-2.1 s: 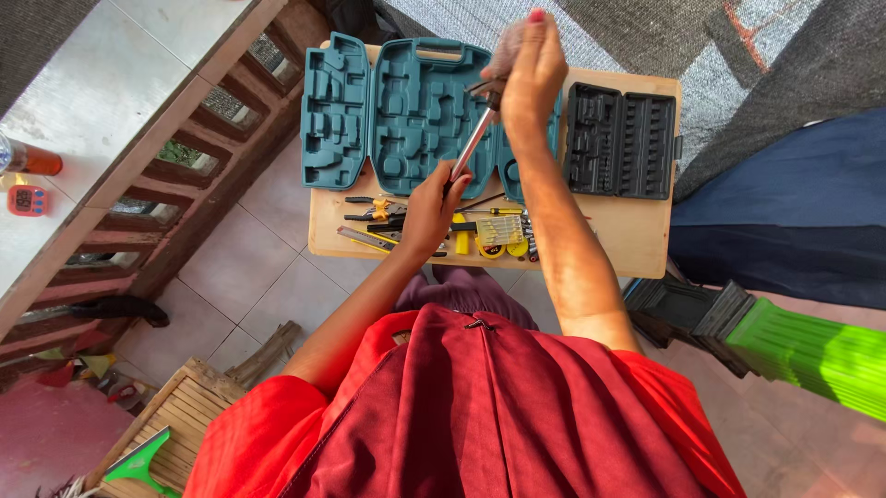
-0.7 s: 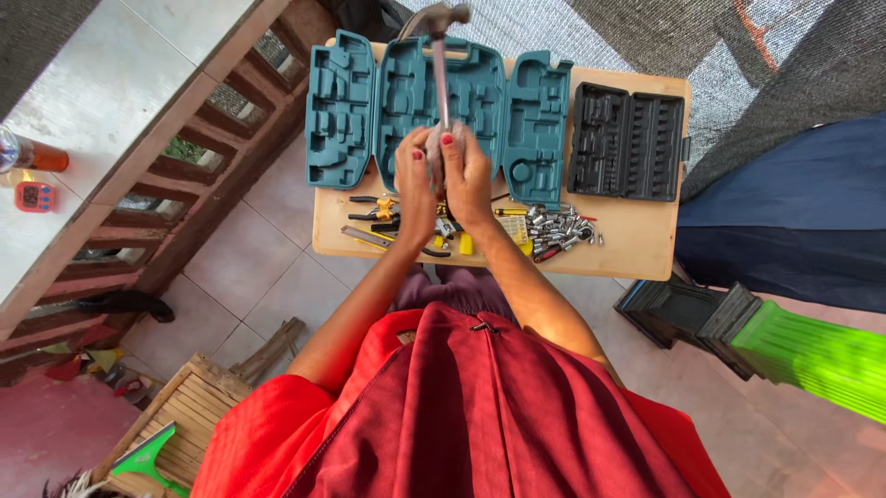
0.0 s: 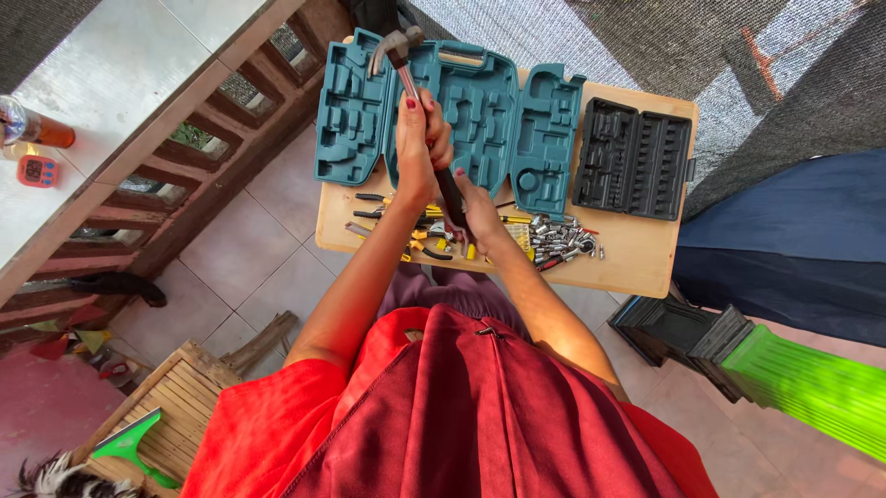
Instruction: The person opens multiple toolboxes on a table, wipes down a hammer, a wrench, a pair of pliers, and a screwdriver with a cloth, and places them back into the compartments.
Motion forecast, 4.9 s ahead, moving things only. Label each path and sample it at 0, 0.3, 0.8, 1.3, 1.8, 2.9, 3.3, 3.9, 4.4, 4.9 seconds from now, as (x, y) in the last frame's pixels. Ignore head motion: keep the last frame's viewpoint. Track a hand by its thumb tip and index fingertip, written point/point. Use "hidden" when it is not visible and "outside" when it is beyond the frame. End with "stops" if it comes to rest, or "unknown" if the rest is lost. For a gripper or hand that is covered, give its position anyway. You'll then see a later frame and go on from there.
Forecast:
claw hammer with black grip: (426, 138) (449, 152) (462, 188) (461, 180) (466, 179) (439, 146) (422, 155) (425, 162) (405, 151) (436, 154)
pinkish-grey cloth: (458, 224) (537, 96) (480, 96) (535, 33) (490, 79) (446, 106) (453, 180) (465, 204) (449, 194) (467, 215)
left hand: (407, 100)/(427, 111) (435, 123)/(451, 138) (465, 155)/(473, 175) (460, 150)/(469, 171) (471, 159)/(478, 179) (449, 143)/(447, 121) (399, 132)/(418, 118) (410, 124)/(418, 118) (387, 110)/(391, 99) (429, 118)/(441, 103)
right hand: (464, 172)/(446, 207) (556, 99)/(535, 96) (448, 135)/(443, 126) (524, 51)/(519, 47) (528, 63)/(497, 66) (439, 137)/(442, 124) (442, 194)/(448, 175) (450, 210)/(459, 223) (429, 204)/(444, 200) (471, 196)/(463, 220)

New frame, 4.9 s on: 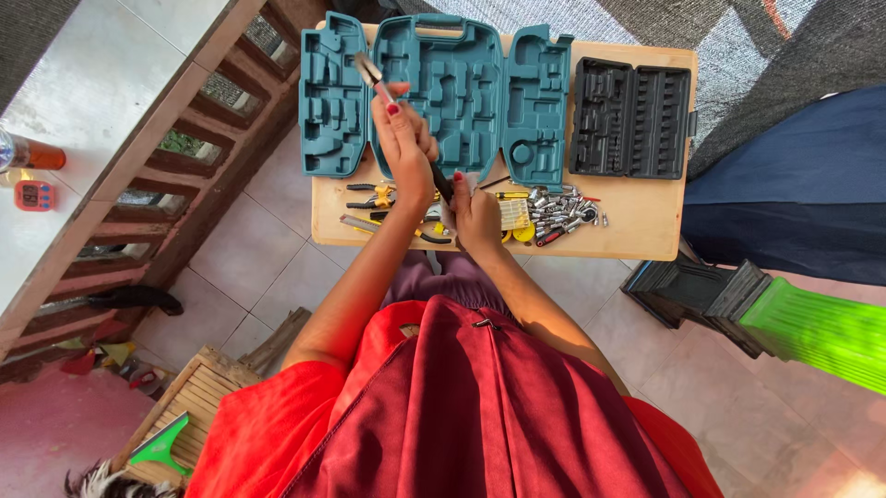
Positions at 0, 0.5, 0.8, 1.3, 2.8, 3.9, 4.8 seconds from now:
claw hammer with black grip: (415, 142) (419, 150) (451, 137) (458, 150) (467, 96) stops
pinkish-grey cloth: (457, 201) (476, 185) (517, 34) (500, 53) hidden hidden hidden
left hand: (401, 106)/(412, 88) (404, 115)/(406, 97) (456, 119)/(459, 86) (472, 128)/(472, 98) (469, 97)/(464, 72) (458, 103)/(467, 71) (464, 108)/(465, 65)
right hand: (458, 181)/(453, 206) (463, 181)/(462, 183) (532, 57)/(519, 46) (513, 21)/(500, 58) (455, 151)/(472, 145) (455, 161)/(470, 131) (458, 170)/(468, 137)

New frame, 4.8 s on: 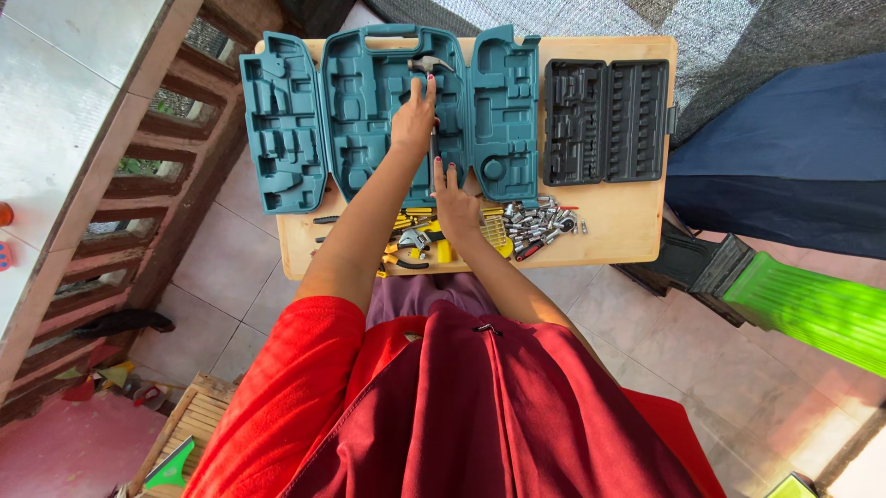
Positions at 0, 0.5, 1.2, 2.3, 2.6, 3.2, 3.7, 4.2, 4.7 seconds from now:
claw hammer with black grip: (432, 119) (430, 150) (429, 159) (431, 253) stops
pinkish-grey cloth: hidden hidden hidden (539, 208) (547, 207) (471, 211) (436, 170) (452, 169) (457, 164)
yellow precision screwdriver case: (493, 230) (493, 230) (493, 230) (503, 237) (496, 230) (456, 190) (436, 184) (442, 186) (445, 188)
left hand: (433, 123)/(429, 79) (428, 158)/(429, 98) (423, 152)/(432, 116) (493, 256)/(498, 220) (497, 251)/(492, 207) (465, 196)/(470, 172) (416, 175)/(474, 158) (420, 178)/(464, 157) (415, 178)/(465, 162)
right hand: (433, 193)/(440, 159) (438, 200)/(437, 169) (449, 187)/(437, 170) (561, 193)/(551, 185) (572, 195)/(562, 188) (483, 230)/(486, 200) (443, 197)/(440, 153) (451, 195)/(460, 151) (458, 186)/(467, 141)

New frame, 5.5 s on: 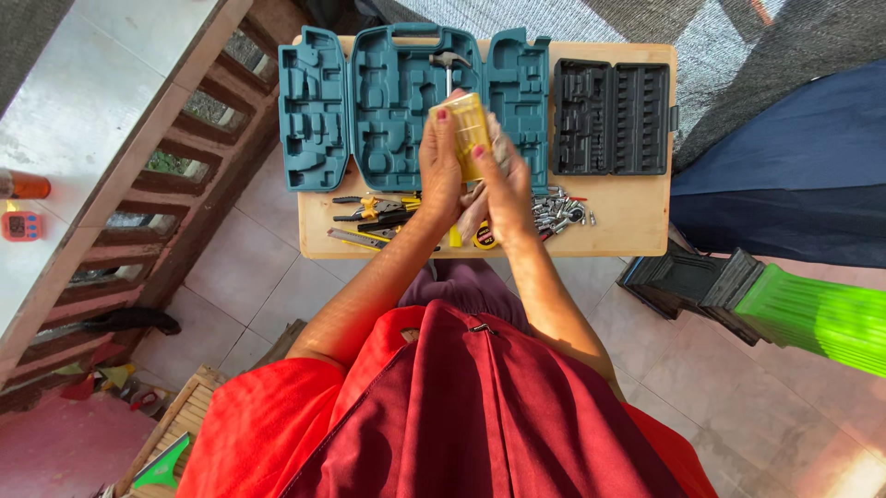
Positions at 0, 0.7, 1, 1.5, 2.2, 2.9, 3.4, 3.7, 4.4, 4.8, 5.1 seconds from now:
pinkish-grey cloth: (496, 149) (459, 123) (467, 123) (456, 130) (510, 156) (493, 171) (453, 132) (455, 127) (460, 117) (462, 112) (488, 127)
yellow precision screwdriver case: (467, 137) (452, 136) (458, 147) (455, 150) (479, 134) (449, 134) (472, 128) (469, 127) (462, 125) (465, 132) (467, 139)
left hand: (444, 113)/(461, 95) (439, 108)/(468, 72) (444, 123)/(483, 102) (443, 126)/(474, 102) (444, 124)/(449, 99) (389, 111)/(447, 78) (429, 103)/(484, 81) (434, 107)/(483, 82) (424, 107)/(471, 83) (441, 107)/(484, 92) (436, 105)/(467, 76)
right hand: (487, 143)/(481, 121) (463, 152)/(473, 102) (470, 134)/(475, 87) (459, 135)/(463, 88) (485, 165)/(490, 139) (504, 154)/(492, 166) (454, 182)/(449, 136) (456, 148)/(454, 97) (451, 174)/(451, 126) (468, 129)/(467, 82) (490, 136)/(493, 106)

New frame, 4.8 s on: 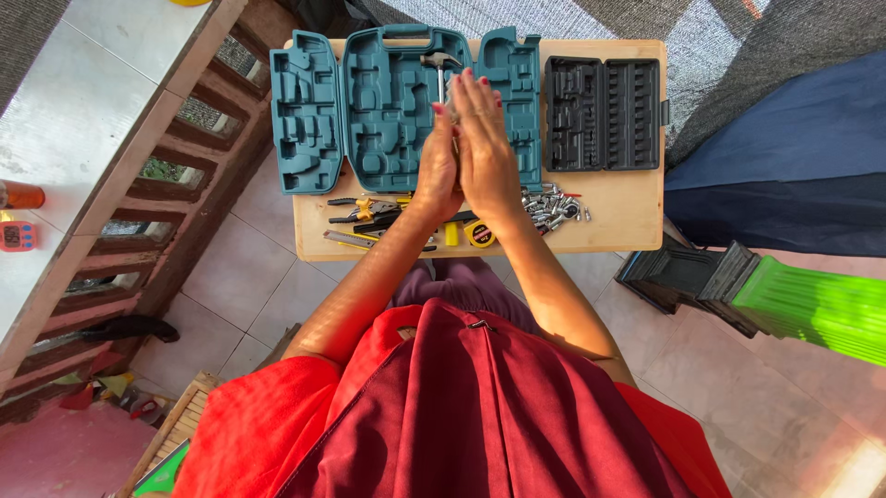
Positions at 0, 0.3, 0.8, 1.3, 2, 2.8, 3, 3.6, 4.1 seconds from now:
pinkish-grey cloth: (454, 111) (480, 126) (461, 195) (515, 106) (484, 185) (532, 211) (520, 176) (524, 165) (526, 169)
yellow precision screwdriver case: (457, 131) (459, 138) (453, 126) (485, 141) (464, 138) (513, 144) (517, 118) (511, 95) (510, 90)
left hand: (433, 107)/(476, 91) (428, 104)/(458, 76) (406, 106)/(435, 74) (486, 147)/(488, 126) (459, 138)/(453, 114) (499, 140)/(487, 106) (502, 98)/(495, 90) (496, 104)/(488, 81) (496, 101)/(489, 76)
right hand: (461, 128)/(458, 81) (482, 135)/(484, 105) (476, 170)/(470, 156) (515, 108)/(501, 101) (492, 165)/(478, 158) (529, 164)/(533, 150) (530, 139)/(524, 137) (519, 111)/(525, 110) (518, 111)/(522, 101)

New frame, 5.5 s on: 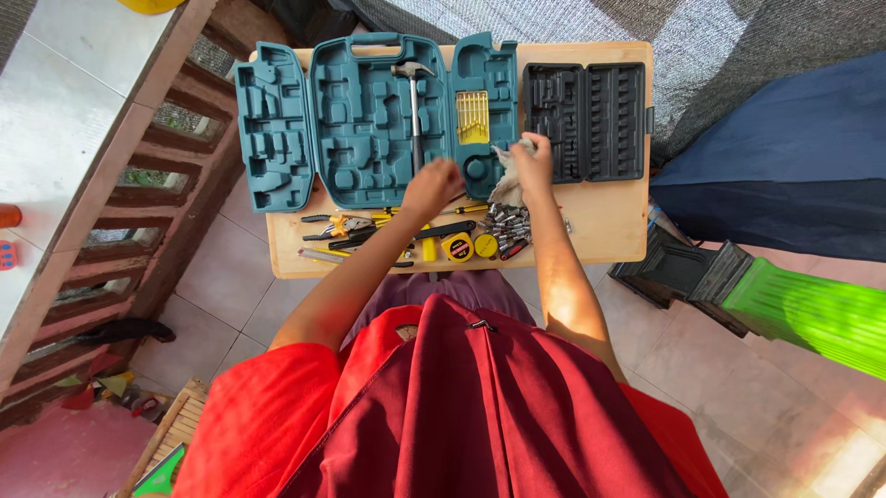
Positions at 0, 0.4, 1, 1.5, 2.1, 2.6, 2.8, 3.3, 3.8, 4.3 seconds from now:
pinkish-grey cloth: (508, 174) (524, 179) (537, 181) (478, 149) (488, 166) (483, 174) (494, 168) (466, 175) (445, 172) (429, 196)
yellow and black handled screwdriver: (462, 210) (462, 210) (464, 179) (464, 177) (461, 191) (462, 202) (470, 206) (445, 169) (427, 173) (402, 161)
left hand: (459, 184)/(454, 178) (449, 211)/(455, 203) (458, 191)/(460, 178) (462, 186)/(463, 166) (457, 202)/(456, 188) (455, 214)/(454, 200) (459, 223)/(461, 212) (439, 187)/(423, 153) (403, 134)/(432, 137) (348, 115)/(388, 122)
right hand: (514, 145)/(523, 133) (534, 166)/(541, 153) (554, 169)/(559, 159) (468, 139)/(468, 134) (468, 161)/(483, 155) (477, 173)/(483, 171) (507, 159)/(490, 164) (446, 181)/(438, 156) (439, 160)/(421, 194) (419, 189)/(412, 210)

